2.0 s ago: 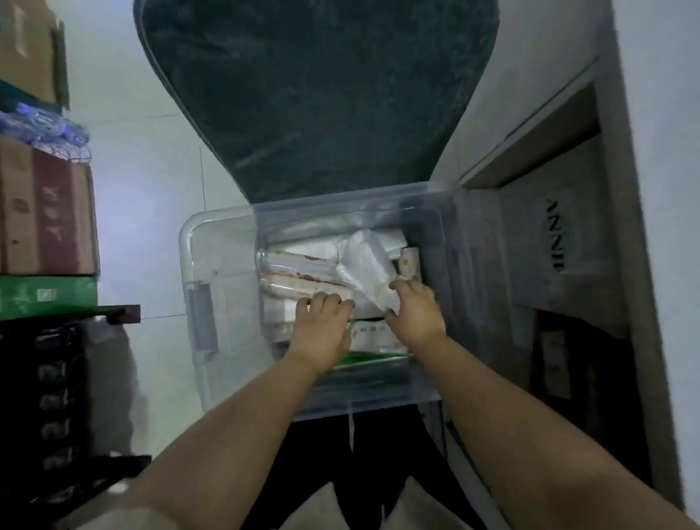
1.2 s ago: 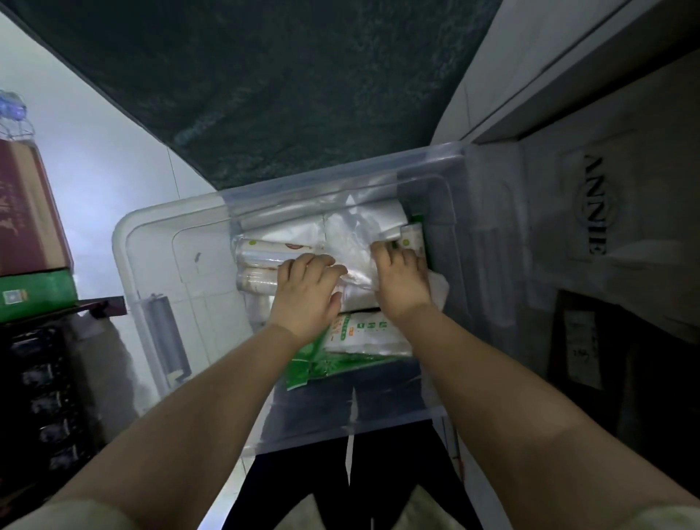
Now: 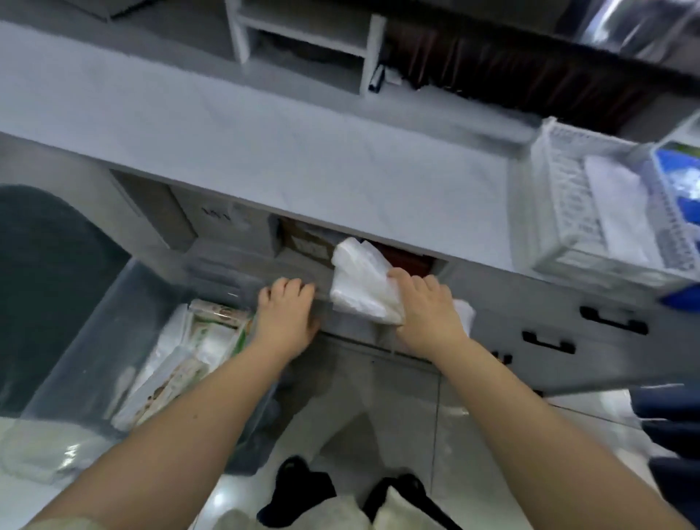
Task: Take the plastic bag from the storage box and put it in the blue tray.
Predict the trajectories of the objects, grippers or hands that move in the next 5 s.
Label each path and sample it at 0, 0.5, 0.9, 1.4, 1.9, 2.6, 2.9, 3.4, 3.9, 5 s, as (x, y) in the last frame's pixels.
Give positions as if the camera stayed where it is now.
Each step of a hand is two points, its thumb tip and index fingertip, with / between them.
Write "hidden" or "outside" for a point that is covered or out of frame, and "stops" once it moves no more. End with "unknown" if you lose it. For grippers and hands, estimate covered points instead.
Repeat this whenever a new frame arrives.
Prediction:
folded bundle of translucent plastic bags: (381, 290) outside outside outside outside outside outside outside outside outside
left hand: (314, 319)/(310, 289) (587, 317)/(598, 288) outside outside outside outside outside outside outside outside
right hand: (401, 322)/(390, 273) outside outside outside outside outside outside outside outside outside

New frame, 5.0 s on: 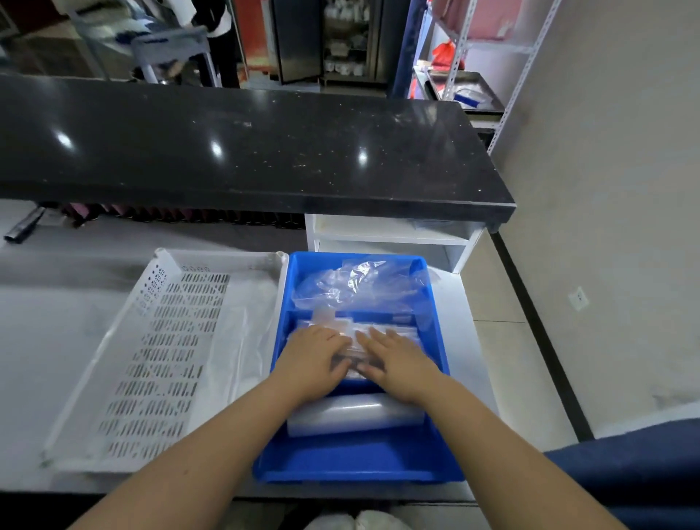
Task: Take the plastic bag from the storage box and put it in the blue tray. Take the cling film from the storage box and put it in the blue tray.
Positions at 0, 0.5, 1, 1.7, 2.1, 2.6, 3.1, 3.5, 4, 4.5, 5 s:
folded bundle of translucent plastic bags: (359, 358) (333, 381) stops
clear plastic packet with white contents: (359, 337) hidden hidden hidden hidden hidden hidden hidden hidden (371, 352) (371, 352)
white labelled cling film roll: hidden hidden hidden outside outside outside outside outside outside (266, 490) (341, 432)
beige labelled cling film roll: hidden hidden hidden outside outside outside outside outside outside outside (270, 379)
left hand: (348, 360)/(349, 340) (221, 331)/(222, 306) outside outside outside outside outside outside outside outside (271, 404)/(287, 360)
right hand: (360, 364)/(359, 331) (246, 320)/(239, 295) outside outside outside outside outside outside outside outside/(299, 501) (376, 463)/(359, 417)

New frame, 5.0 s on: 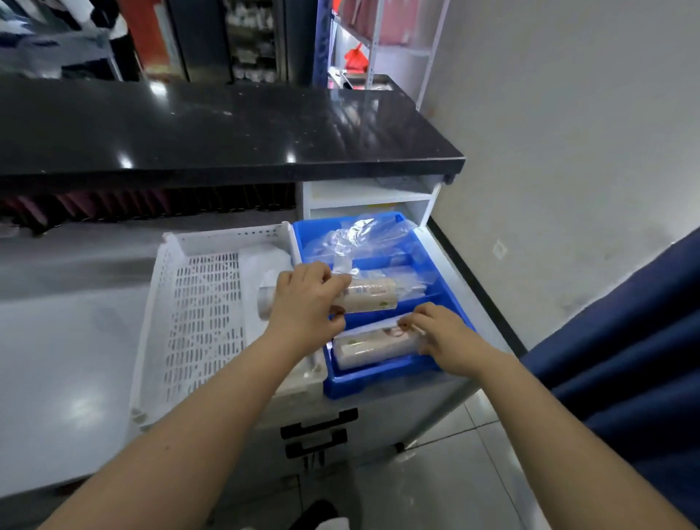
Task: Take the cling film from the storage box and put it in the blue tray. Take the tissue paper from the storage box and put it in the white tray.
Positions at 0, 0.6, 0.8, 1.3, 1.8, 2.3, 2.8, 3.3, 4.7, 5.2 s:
beige labelled cling film roll: (334, 297) (338, 268) (335, 270) (327, 271) (382, 295) (387, 322) hidden hidden hidden hidden
plain unlabelled cling film roll: (372, 327) (375, 325) (377, 330) (377, 325) (444, 239) (406, 284) (402, 326) stops
left hand: (336, 319)/(341, 283) (341, 284)/(343, 256) (340, 284)/(340, 256) (331, 283)/(329, 255) (387, 307)/(385, 282) (355, 323)/(345, 303) (237, 359)/(221, 335) outside outside outside
right hand: (419, 350)/(398, 321) (383, 328)/(373, 310) (385, 331)/(374, 314) (396, 340)/(376, 307) (456, 254)/(448, 224) (415, 299)/(407, 267) (317, 344)/(298, 317) outside outside outside

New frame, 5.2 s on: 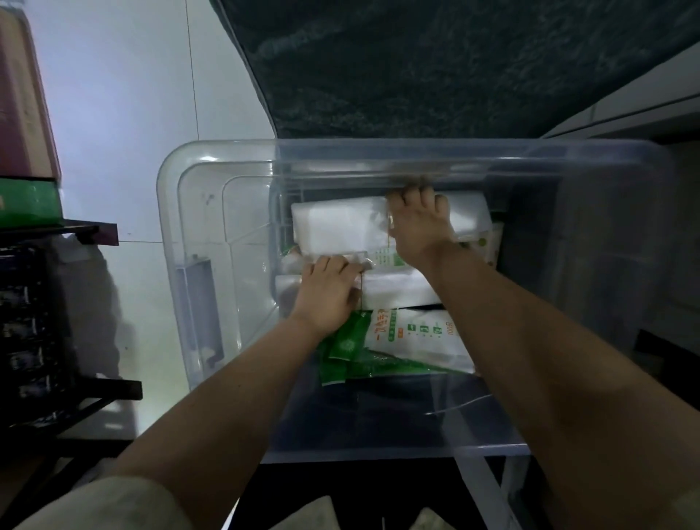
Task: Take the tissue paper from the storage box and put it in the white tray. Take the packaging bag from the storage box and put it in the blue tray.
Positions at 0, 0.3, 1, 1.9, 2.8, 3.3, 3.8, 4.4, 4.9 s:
banded white tissue paper bundle: (385, 226) (385, 239) (460, 300) hidden hidden outside outside outside outside
left hand: (355, 291)/(362, 264) (359, 291)/(368, 271) (423, 340)/(443, 309) outside unknown
right hand: (403, 227)/(397, 196) (392, 235)/(393, 204) (495, 288)/(469, 268) outside unknown

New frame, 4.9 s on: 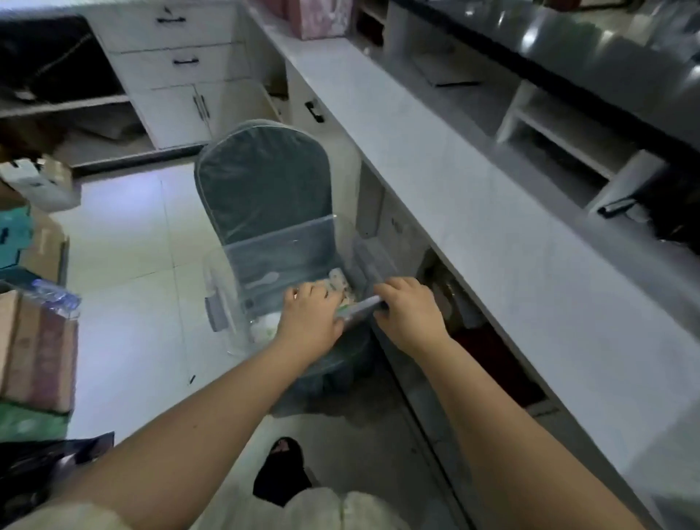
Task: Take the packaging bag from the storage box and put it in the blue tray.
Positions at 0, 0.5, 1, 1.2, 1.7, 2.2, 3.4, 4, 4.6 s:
green and white packaging bag: (318, 320) (318, 320) (316, 318) (318, 320) (308, 282) (321, 268) hidden outside outside
left hand: (341, 317)/(338, 300) (267, 305)/(265, 295) (309, 325)/(303, 313) (311, 327)/(306, 313) (289, 283)/(293, 275) (304, 260)/(306, 243) outside outside outside
right hand: (379, 311)/(372, 290) (322, 280)/(314, 273) (336, 314)/(326, 309) (336, 311)/(325, 308) (325, 292)/(326, 273) (340, 279)/(341, 267) unknown

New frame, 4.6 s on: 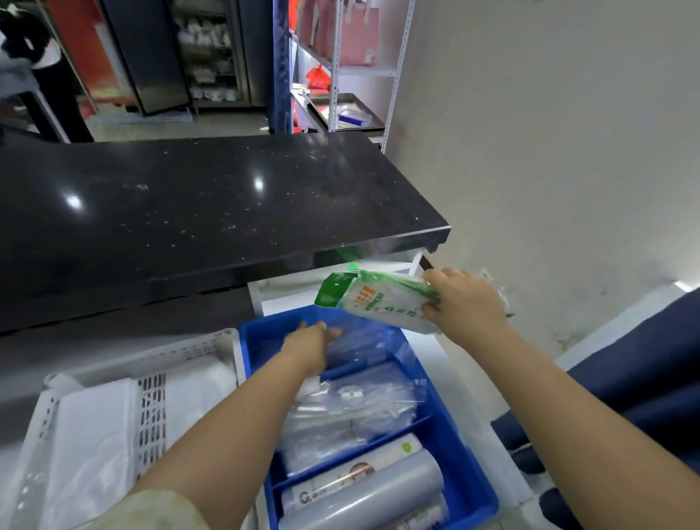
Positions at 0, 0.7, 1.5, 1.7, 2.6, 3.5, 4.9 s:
green and white packaging bag: (396, 299) (364, 287) (398, 288) (397, 291) (322, 303) (322, 340) (325, 313)
crumpled clear plastic bag: (355, 342) (318, 345) (338, 340) (342, 343) (264, 361) (252, 336) (333, 352)
left hand: (316, 356)/(342, 334) (271, 350)/(299, 333) (322, 357)/(330, 331) (326, 353)/(335, 333) (224, 389)/(247, 359) (209, 369)/(231, 342) (343, 355)/(350, 340)
right hand: (428, 302)/(430, 284) (391, 283)/(387, 265) (430, 290)/(431, 273) (432, 297)/(432, 278) (350, 299)/(346, 278) (340, 324)/(313, 297) (362, 355)/(347, 343)

